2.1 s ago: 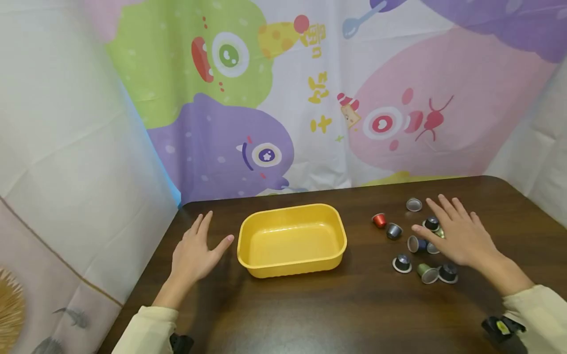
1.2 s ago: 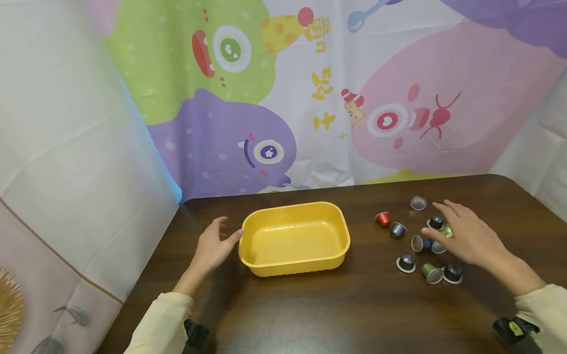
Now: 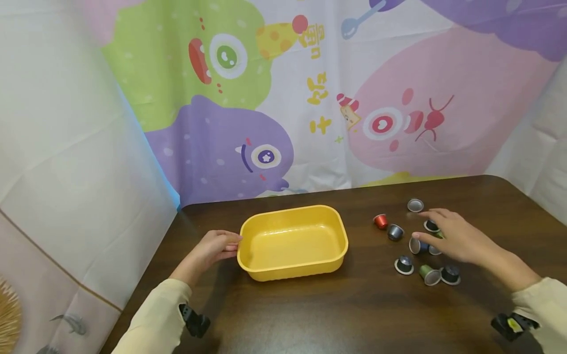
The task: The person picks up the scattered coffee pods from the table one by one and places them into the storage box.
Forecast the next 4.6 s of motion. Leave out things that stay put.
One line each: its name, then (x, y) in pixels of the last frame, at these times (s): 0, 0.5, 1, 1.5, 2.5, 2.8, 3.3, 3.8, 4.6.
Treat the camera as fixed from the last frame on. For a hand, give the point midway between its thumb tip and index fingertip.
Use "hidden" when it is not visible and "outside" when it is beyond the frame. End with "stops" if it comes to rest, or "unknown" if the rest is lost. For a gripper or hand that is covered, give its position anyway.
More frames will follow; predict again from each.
yellow plastic storage box: (292, 243) (292, 243) (296, 245) (299, 249) (308, 255) (310, 257) (315, 259) (319, 259) (320, 261)
left hand: (242, 236) (242, 238) (245, 239) (248, 241) (254, 246) (256, 247) (258, 249) (261, 250) (261, 253)
right hand: (406, 222) (401, 226) (398, 230) (393, 236) (394, 253) (393, 258) (390, 262) stops

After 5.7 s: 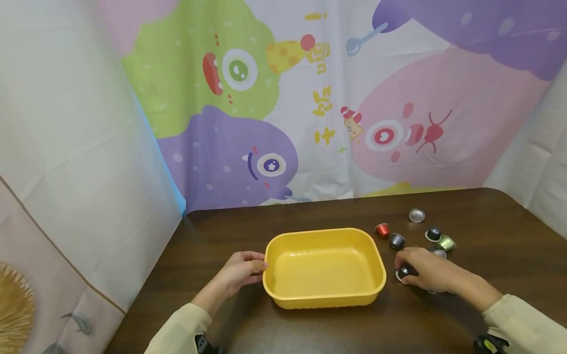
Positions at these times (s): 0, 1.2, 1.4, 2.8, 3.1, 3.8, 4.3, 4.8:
black coffee pod: (404, 272) (402, 266) (400, 266) (399, 259) (399, 258) (391, 251) (376, 245) (362, 241)
right hand: (389, 272) (389, 264) (388, 264) (387, 257) (387, 256) (381, 250) (366, 245) (354, 239)

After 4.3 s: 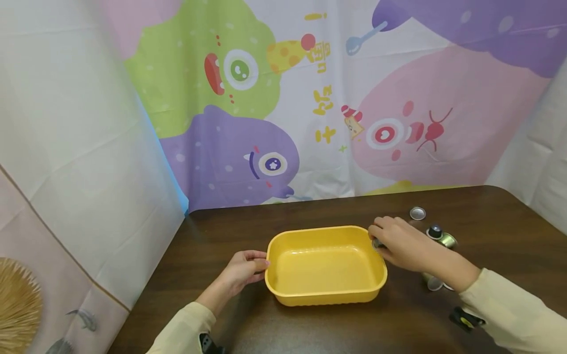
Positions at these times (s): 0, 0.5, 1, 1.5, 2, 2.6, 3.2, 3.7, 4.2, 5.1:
black coffee pod: (377, 243) (363, 238) (353, 237) (344, 237) (331, 239) (317, 235) (297, 244) (288, 249) (286, 257) (284, 260)
right hand: (367, 242) (355, 237) (345, 235) (336, 235) (324, 238) (310, 234) (293, 242) (283, 248) (282, 253) (281, 258)

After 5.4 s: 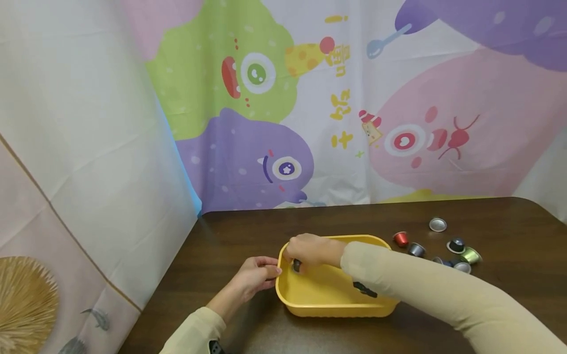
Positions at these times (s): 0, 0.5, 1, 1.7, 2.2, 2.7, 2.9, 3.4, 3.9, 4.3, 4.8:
right hand: (294, 264) (297, 262) (308, 265) (313, 256) (321, 252) (342, 256) (353, 256) (382, 256) (406, 262) (425, 273) (435, 288)

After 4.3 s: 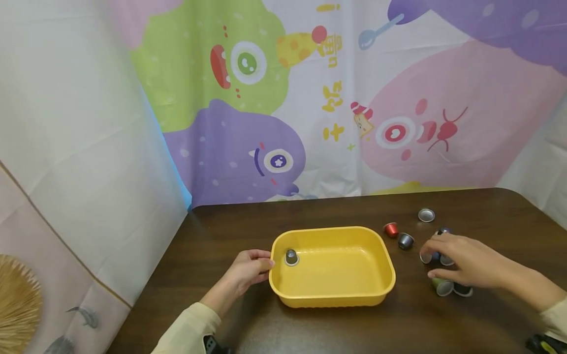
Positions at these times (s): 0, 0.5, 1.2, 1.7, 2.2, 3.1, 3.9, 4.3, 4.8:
olive green coffee pod: (441, 285) (441, 285) (436, 280) (424, 271) (416, 261) (407, 250) (386, 238) (377, 236) (368, 236)
right hand: (415, 263) (424, 277) (420, 277) (406, 267) (400, 259) (390, 248) (369, 238) (361, 236) (354, 235)

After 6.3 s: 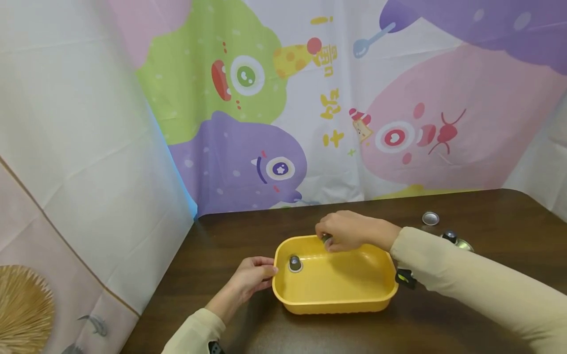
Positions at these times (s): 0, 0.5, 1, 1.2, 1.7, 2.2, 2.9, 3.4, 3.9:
olive green coffee pod: (328, 241) (316, 245) (308, 256) (307, 260) (307, 264) stops
right hand: (321, 239) (310, 244) (304, 254) (304, 255) (303, 259) (302, 257) (302, 255) (305, 256) (312, 252)

